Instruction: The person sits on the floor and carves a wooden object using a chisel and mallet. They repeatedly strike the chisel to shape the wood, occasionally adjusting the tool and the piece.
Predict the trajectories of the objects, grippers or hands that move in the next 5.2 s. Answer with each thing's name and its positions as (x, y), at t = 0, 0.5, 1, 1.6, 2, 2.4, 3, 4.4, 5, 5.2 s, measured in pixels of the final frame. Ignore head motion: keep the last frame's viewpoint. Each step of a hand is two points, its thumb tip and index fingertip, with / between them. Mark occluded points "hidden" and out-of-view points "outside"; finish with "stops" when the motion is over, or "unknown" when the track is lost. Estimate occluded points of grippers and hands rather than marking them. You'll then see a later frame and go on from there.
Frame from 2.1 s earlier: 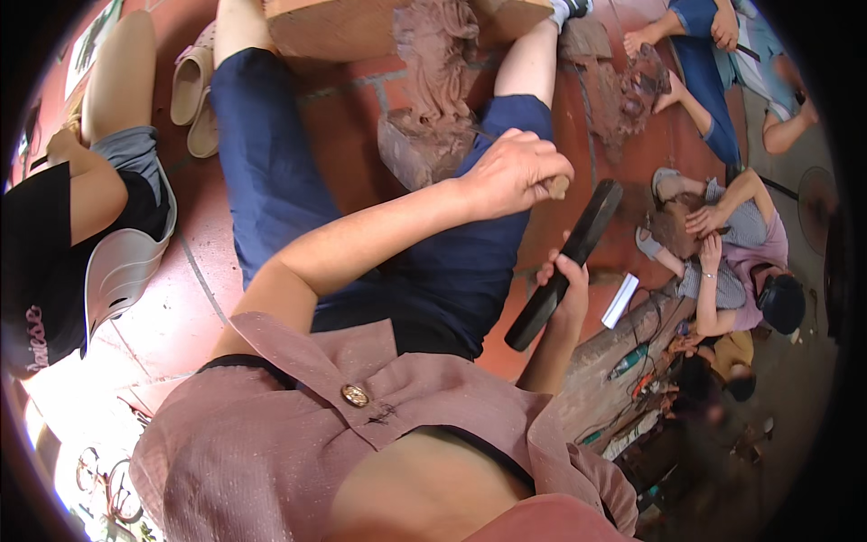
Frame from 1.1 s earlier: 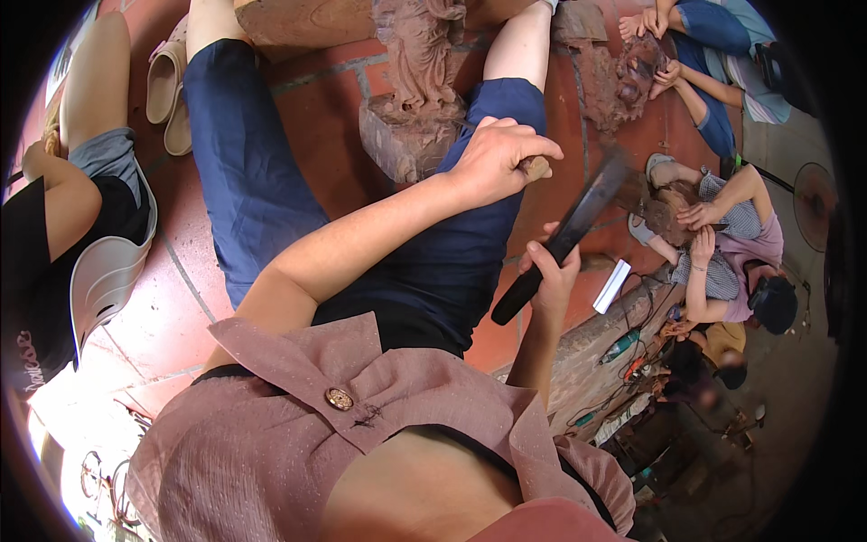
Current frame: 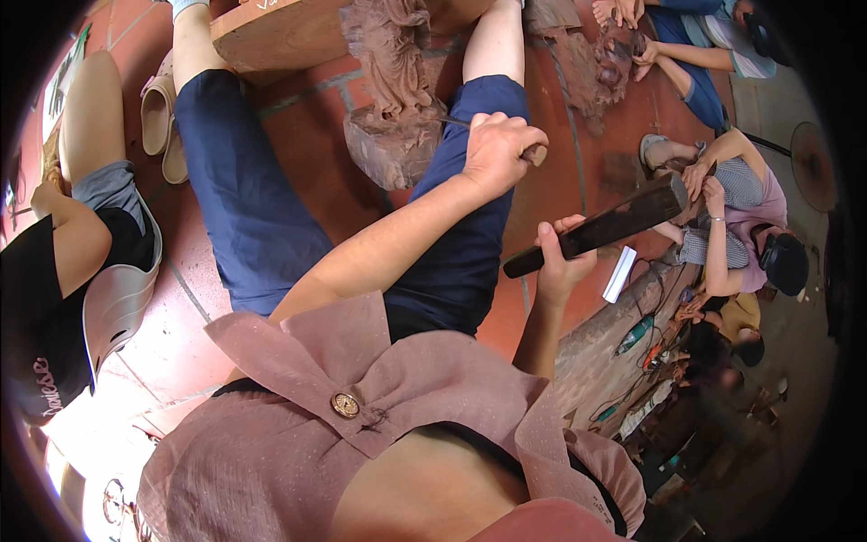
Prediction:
wooden-handled chisel: (499, 138) (494, 128) (500, 137) (493, 127) (492, 121) (490, 125) (490, 132) (485, 142) stops
long dark wooden mallet: (596, 229) (539, 208) (544, 215) (573, 211) (576, 212) (530, 199) (554, 201) (525, 196) (523, 196) (550, 211)
left hand: (524, 152)/(542, 147) (520, 141)/(536, 136) (531, 151)/(545, 142) (522, 140)/(528, 137) (525, 131)/(528, 125) (520, 140)/(528, 135) (517, 148)/(525, 147) (508, 160)/(521, 158) stops
right hand: (540, 223)/(562, 221) (506, 222)/(521, 213) (512, 222)/(526, 214) (535, 213)/(550, 211) (533, 212)/(549, 208) (509, 216)/(523, 205) (516, 214)/(533, 206) (502, 215)/(518, 205) stops

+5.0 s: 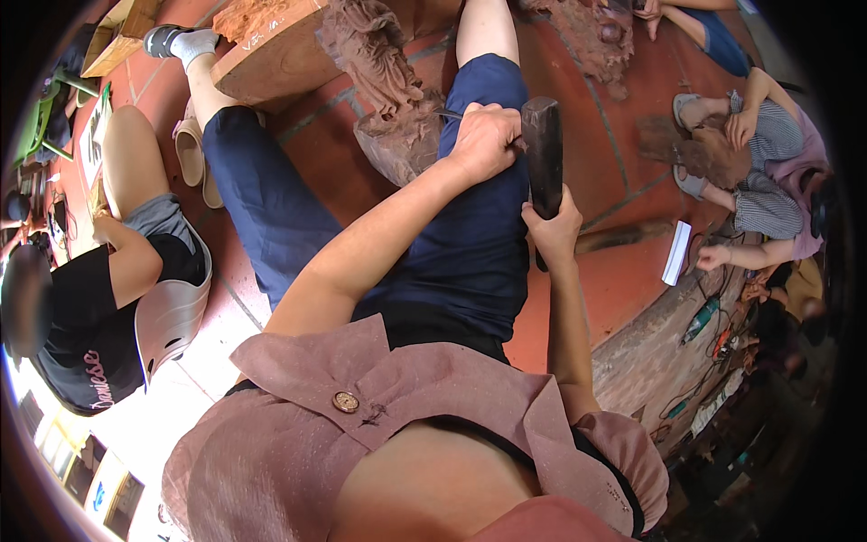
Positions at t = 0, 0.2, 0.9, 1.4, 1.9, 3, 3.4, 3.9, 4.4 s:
wooden-handled chisel: (488, 127) (495, 130) (514, 131) (497, 111) (493, 110) (437, 51) (428, 51) (451, 54) (436, 46)
long dark wooden mallet: (545, 176) (575, 187) (566, 192) (580, 194) (556, 172) (555, 135) (568, 85) (541, 57) (527, 64)
left hand: (511, 144)/(521, 142) (514, 141)/(525, 140) (540, 144)/(557, 144) (531, 119)/(539, 110) (525, 117)/(532, 112) (454, 57)/(443, 30) (446, 54)/(432, 37) (464, 65)/(451, 35) (452, 41)/(444, 17)
right hand: (529, 203)/(544, 188) (531, 202)/(545, 190) (534, 210)/(547, 198) (545, 207)/(561, 197) (537, 195)/(550, 181) (541, 143)/(545, 99) (551, 45)/(562, 2) (558, 81)/(551, 30) (544, 107)/(549, 43)

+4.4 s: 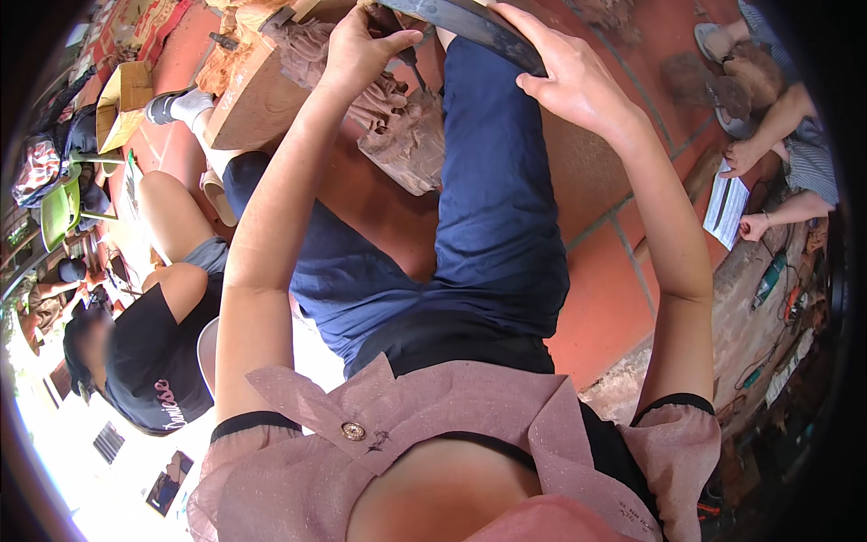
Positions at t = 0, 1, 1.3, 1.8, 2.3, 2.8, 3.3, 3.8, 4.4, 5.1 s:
wooden-handled chisel: (400, 43) (419, 47) (420, 46) (404, 41) (411, 47) (413, 46) (405, 52) (417, 47) (344, 89) (488, 106)
long dark wooden mallet: (490, 34) (503, 18) (501, 24) (515, 36) (527, 19) (499, 16) (529, 30) (557, 43) (581, 181) (571, 196)
left hand: (414, 33)/(397, 12) (434, 45)/(408, 7) (440, 46)/(417, 13) (427, 38)/(412, 4) (429, 43)/(398, 17) (434, 35)/(405, 16) (423, 52)/(410, 20) (437, 44)/(412, 4) (343, 31)/(345, 25) (544, 99)/(535, 83)
right hand: (528, 76)/(506, 2) (523, 32)/outside (531, 47)/outside (523, 60)/outside (522, 22)/outside (532, 35)/outside (528, 52)/outside (532, 51)/outside (559, 191)/(572, 159) (552, 202)/(564, 191)

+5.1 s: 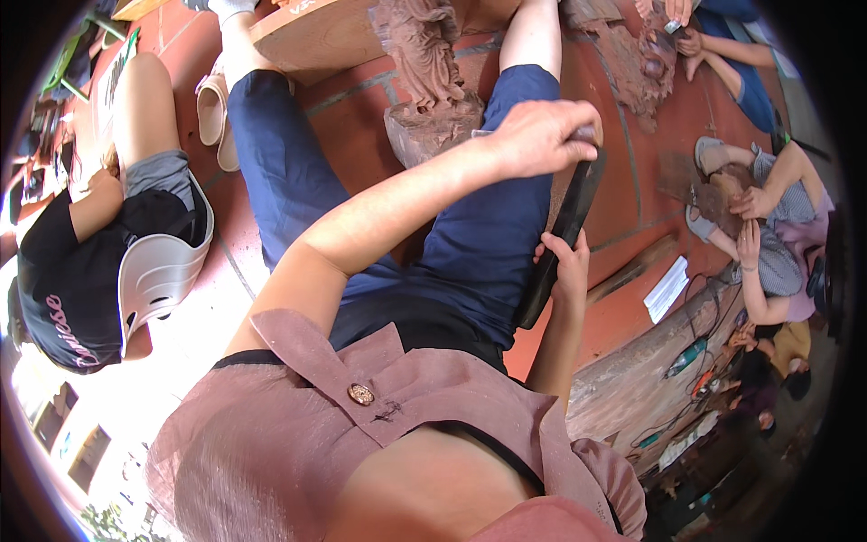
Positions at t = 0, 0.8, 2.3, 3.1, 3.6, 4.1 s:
wooden-handled chisel: (542, 134) (537, 111) (464, 43) (489, 57) (470, 54) (486, 59)
long dark wooden mallet: (562, 233) (571, 223) (566, 210) (566, 162) (619, 133) (607, 126)
left hand: (590, 150)/(588, 135) (571, 118)/(581, 115) outside (514, 59)/(504, 24) (484, 53)/(468, 4) (505, 62)/(504, 20)
right hand: (546, 232)/(557, 227) (550, 226)/(563, 213) (542, 221)/(560, 201) (547, 187)/(570, 153) (600, 123)/(634, 84) (592, 118)/(626, 78)

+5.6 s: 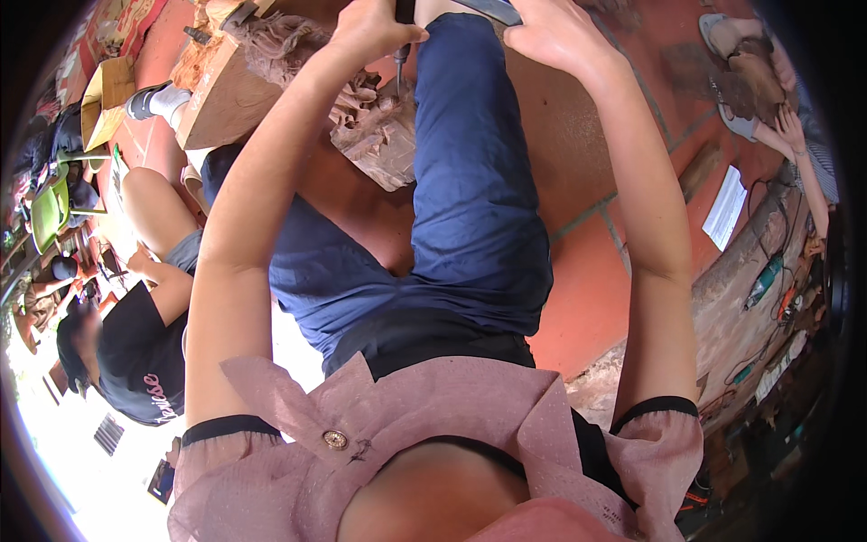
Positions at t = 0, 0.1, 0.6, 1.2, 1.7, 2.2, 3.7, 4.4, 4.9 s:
wooden-handled chisel: (402, 38) (402, 39) (362, 49) (396, 49) (347, 48) (376, 65) (368, 57) (313, 97) (328, 84)
long dark wooden mallet: (499, 12) (496, 10) (521, 54) (488, 40) (510, 56) (533, 23) (463, 14) (568, 112) (550, 158)
left hand: (417, 34)/(389, 1) (419, 32)/(389, 4) (376, 54)/(349, 13) (408, 58)/(397, 22) (371, 57)/(350, 28) (395, 76)/(385, 48) (385, 71)/(377, 36) (321, 96)/(300, 76) (357, 84)/(342, 63)
right hand: (521, 24)/outside (524, 36)/outside (522, 78)/outside (519, 64)/outside (529, 89)/outside (502, 55)/outside (467, 42)/outside (549, 129)/(554, 93) (534, 197)/(541, 152)

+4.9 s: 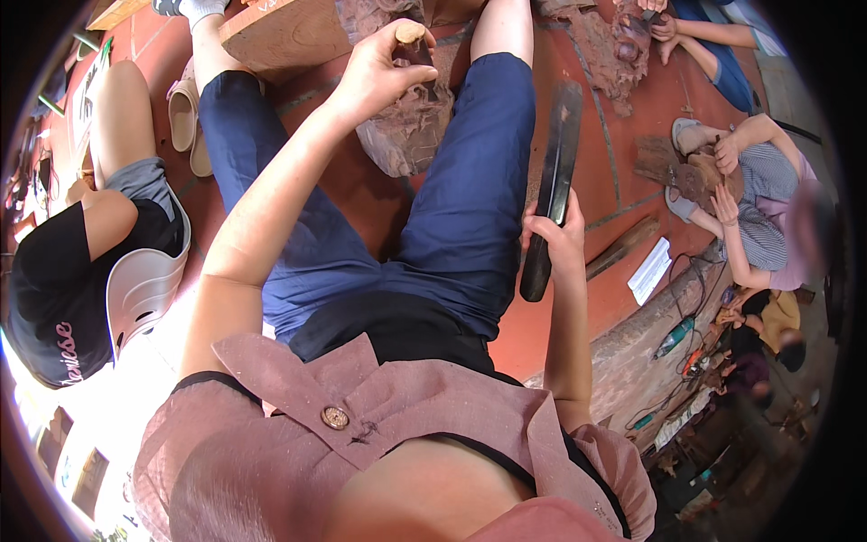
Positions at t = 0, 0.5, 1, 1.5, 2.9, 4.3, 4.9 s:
wooden-handled chisel: (409, 57) (446, 52) (449, 47) (426, 54) (437, 36) (431, 29) (494, 151)
long dark wooden mallet: (551, 190) (610, 96) (539, 78) (586, 83) (556, 86) (526, 185) (516, 179)
left hand: (433, 70)/(432, 46) (457, 66)/(457, 41) (463, 67)/(461, 37) (436, 71)/(443, 47) (448, 58)/(452, 34) (460, 49)/(433, 10) (531, 178)/(546, 166)
right hand: (532, 216)/(543, 184) (568, 152)/(596, 104) (559, 135)/(571, 82) (553, 119)/(589, 70) (559, 142)/(574, 75) (504, 194)/(514, 161) (503, 181)/(507, 161)

